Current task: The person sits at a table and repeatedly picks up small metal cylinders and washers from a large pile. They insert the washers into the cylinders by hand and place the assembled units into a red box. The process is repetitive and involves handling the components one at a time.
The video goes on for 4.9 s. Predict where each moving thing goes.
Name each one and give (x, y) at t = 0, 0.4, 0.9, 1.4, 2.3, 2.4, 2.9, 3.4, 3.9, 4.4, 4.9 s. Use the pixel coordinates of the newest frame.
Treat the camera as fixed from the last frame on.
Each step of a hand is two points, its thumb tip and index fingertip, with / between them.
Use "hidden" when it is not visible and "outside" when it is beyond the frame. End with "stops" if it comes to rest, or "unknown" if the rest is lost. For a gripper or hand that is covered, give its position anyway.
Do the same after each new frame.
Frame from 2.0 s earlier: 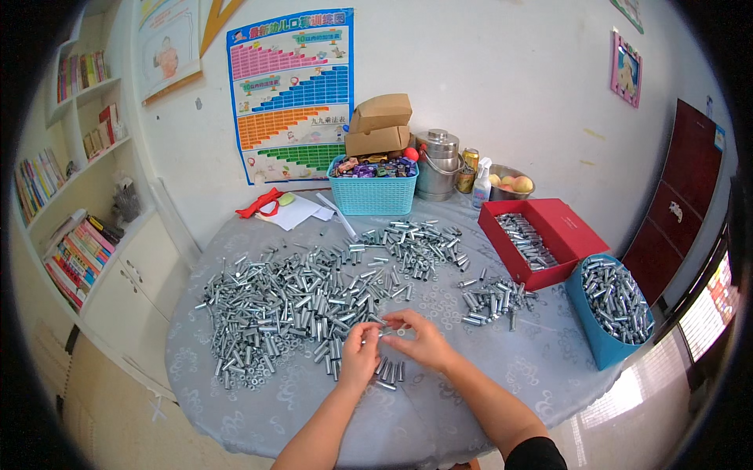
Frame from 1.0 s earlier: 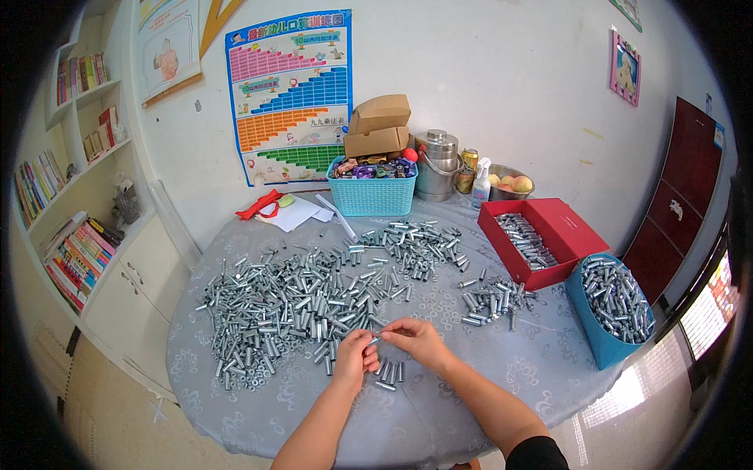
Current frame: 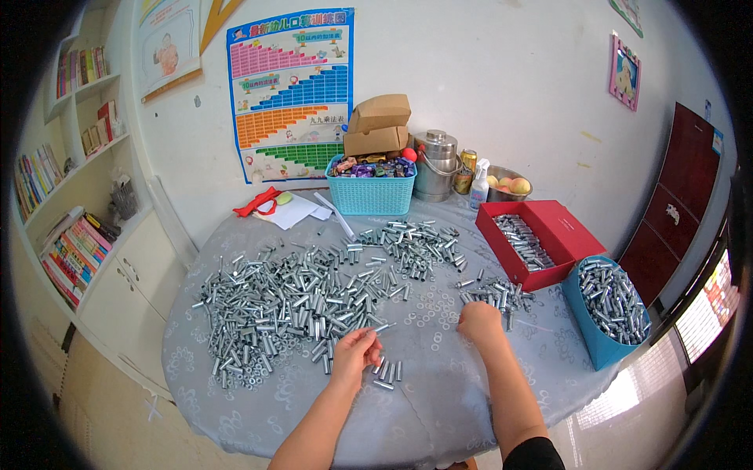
steel expansion bolt with sleeve: (378, 330) (379, 330) (380, 331) (380, 332) (365, 324) (352, 318) (342, 315) (346, 314) (351, 317) (368, 324) (383, 334)
small steel washer: hidden hidden hidden hidden hidden hidden hidden hidden (382, 336) (395, 327) (396, 331)
left hand: (373, 333)/(378, 332) (373, 334)/(378, 334) (373, 335)/(378, 335) (373, 336)/(378, 338) (359, 328)/(363, 329) (345, 323)/(349, 326) (332, 317)/(337, 320) (339, 317)/(345, 320) (344, 321)/(350, 325) (361, 327)/(367, 331) (372, 336)/(381, 343)
right hand: (464, 325)/(465, 321) (462, 327)/(456, 322) (464, 332)/(464, 326) (457, 331)/(454, 325) (399, 340)/(395, 332) (391, 345)/(386, 336) (380, 346)/(373, 335) (372, 338)/(375, 330) (389, 341)/(388, 336) (398, 329)/(399, 328) (403, 333)/(401, 326)

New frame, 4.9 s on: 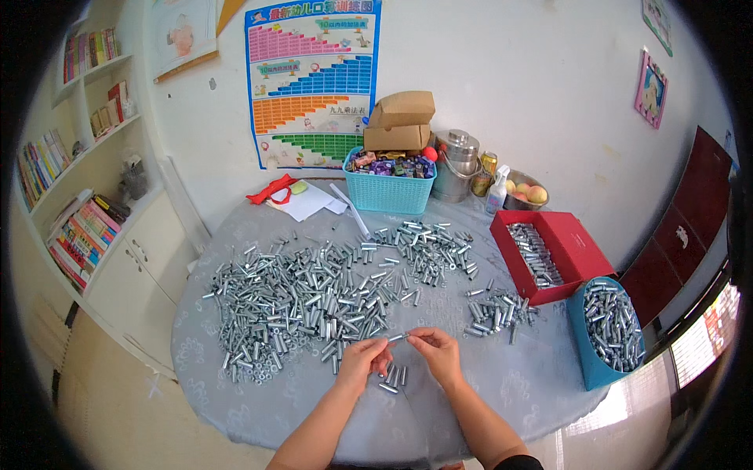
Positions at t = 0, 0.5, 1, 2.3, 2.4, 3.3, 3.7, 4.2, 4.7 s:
steel expansion bolt with sleeve: (394, 338) (395, 342) (387, 336) (382, 331) (379, 328) (360, 321) (365, 321) stops
steel cylinder sleeve: (404, 376) (404, 376) (406, 377) (408, 353) stops
left hand: (384, 340)/(392, 347) (385, 342)/(391, 337) (377, 338)/(383, 333) (369, 334)/(377, 329) (367, 332)/(375, 326) (349, 324)/(358, 319) (352, 325)/(361, 319) stops
right hand: (413, 339)/(412, 332) (409, 348)/(409, 339) (407, 380)/(412, 370) (461, 325)/(461, 320) (458, 325)/(459, 319) (402, 303)/(394, 283) (419, 315)/(410, 304) (435, 300)/(430, 293) (431, 303)/(429, 299)

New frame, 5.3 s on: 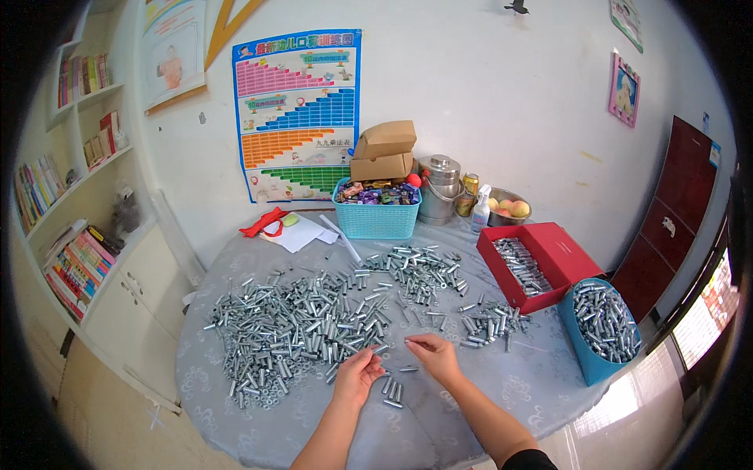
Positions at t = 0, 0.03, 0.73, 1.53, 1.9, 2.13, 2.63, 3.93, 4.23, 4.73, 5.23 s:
steel expansion bolt with sleeve: (380, 349) (381, 349) (392, 357) (397, 361) (401, 364) (401, 362) (388, 355) hidden hidden hidden hidden
small steel nut: (407, 341) (410, 341) (403, 355) (406, 360) (413, 364) (412, 362) (397, 353) hidden hidden hidden hidden
left hand: (366, 352)/(374, 348) (368, 352)/(376, 348) (376, 358)/(384, 355) (384, 361)/(390, 358) (389, 364)/(396, 361) (386, 361)/(394, 358) (375, 355)/(382, 354) (379, 357)/(381, 346) (381, 358)/(384, 351) (393, 346)/(396, 340) (420, 317)/(419, 311)
right hand: (409, 347)/(408, 340) (411, 347)/(409, 341) (407, 361)/(406, 349) (409, 362)/(411, 363) (415, 357)/(415, 370) (419, 350)/(415, 369) (414, 355)/(405, 360) (461, 327)/(456, 325) (469, 321)/(477, 307) (436, 339)/(437, 327) (443, 337)/(444, 332)

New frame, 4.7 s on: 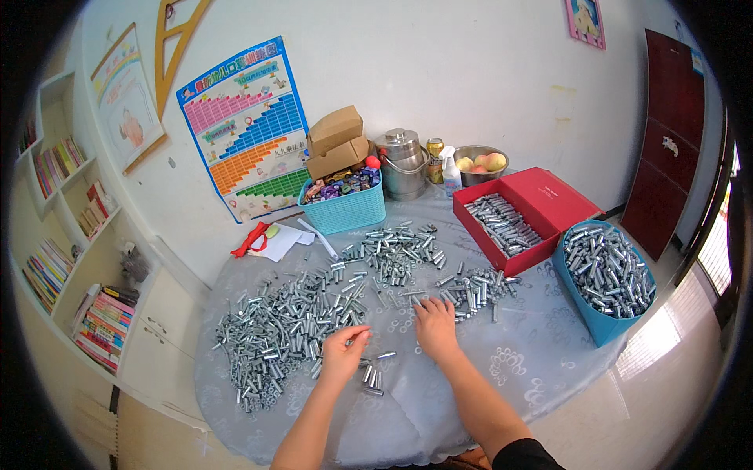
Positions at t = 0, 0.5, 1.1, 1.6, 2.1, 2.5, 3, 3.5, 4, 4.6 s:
steel threaded bolt: hidden hidden (382, 309) (383, 335) (370, 337) (370, 338) (374, 337) stops
steel cylinder sleeve: (413, 294) (413, 294) (416, 301) (395, 321) (370, 338) (372, 338) (375, 337) (377, 338) stops
left hand: (365, 335)/(368, 329) (398, 300)/(397, 293) (377, 314)/(377, 313) (374, 344)/(376, 342) (362, 343)/(367, 343) (362, 345)/(366, 343) (365, 345)/(368, 343) stops
right hand: (418, 319)/(418, 307) (425, 316)/(425, 310) (421, 308)/(420, 299) (396, 326)/(398, 317) (395, 333)/(393, 326) (407, 332)/(409, 326) (406, 333)/(409, 327) (406, 331)/(409, 325) (405, 332)/(408, 324) (396, 327)/(397, 319)

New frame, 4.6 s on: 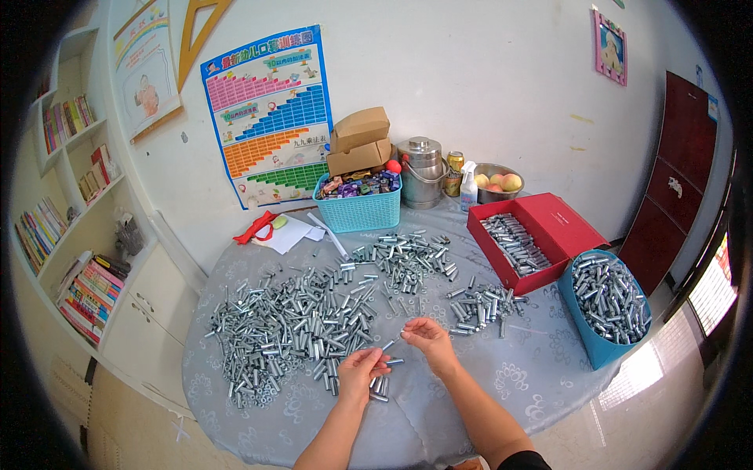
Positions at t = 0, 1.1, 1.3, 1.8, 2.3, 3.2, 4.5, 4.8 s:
steel threaded bolt: (386, 347) (398, 343) (399, 342) (401, 342) (396, 339) (385, 336) (395, 344) (386, 340)
steel cylinder sleeve: (387, 345) (399, 343) (400, 342) (401, 341) (397, 339) (386, 335) (395, 344) (387, 340)
left hand: (377, 351)/(379, 351) (389, 348)/(393, 348) (389, 346)/(392, 347) (393, 349)/(397, 346) (389, 346)/(391, 343) (380, 343)/(382, 340) (387, 351)/(390, 348) (381, 348)/(384, 345)
right hand: (406, 334)/(408, 327) (415, 329)/(412, 324) (413, 329)/(409, 325) (411, 330)/(406, 324) (411, 330)/(405, 323) (415, 332)/(417, 328) (408, 335)/(403, 330) (428, 310)/(423, 309)

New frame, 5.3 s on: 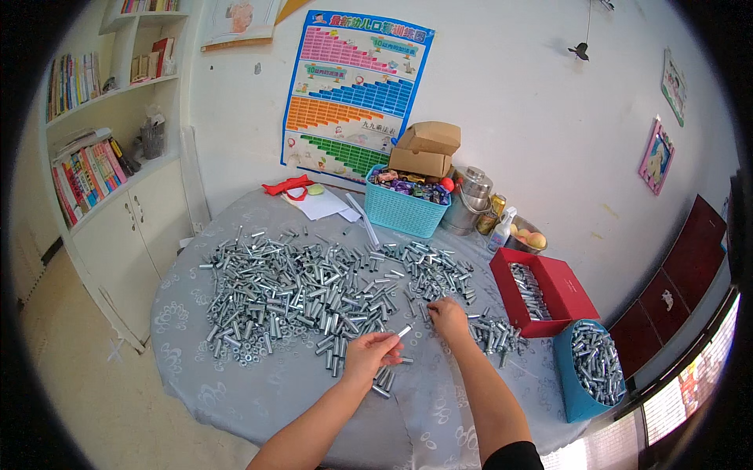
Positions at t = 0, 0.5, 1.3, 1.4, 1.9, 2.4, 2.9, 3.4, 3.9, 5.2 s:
small steel nut: (428, 308) (425, 327) (420, 336) (417, 334) (419, 336) (426, 338) hidden hidden hidden hidden
steel threaded bolt: hidden hidden hidden hidden hidden hidden hidden hidden (409, 298) (398, 337)
left hand: (396, 338)/(397, 337) (400, 343)/(402, 343) (399, 344)/(401, 344) (398, 343)/(399, 342) (399, 344)/(401, 344) (405, 352)/(403, 339) (374, 330)/(375, 319) (372, 330)/(376, 322) (376, 332)/(380, 325) (388, 333)/(386, 329)
right hand: (432, 312)/(432, 305) (431, 332)/(428, 324) (441, 330)/(424, 345) (442, 330)/(424, 345) (434, 335)/(422, 333) (433, 334)/(428, 336) (480, 335)/(483, 331) (422, 320)/(429, 315) (414, 299)/(418, 297) (413, 347)/(411, 344)

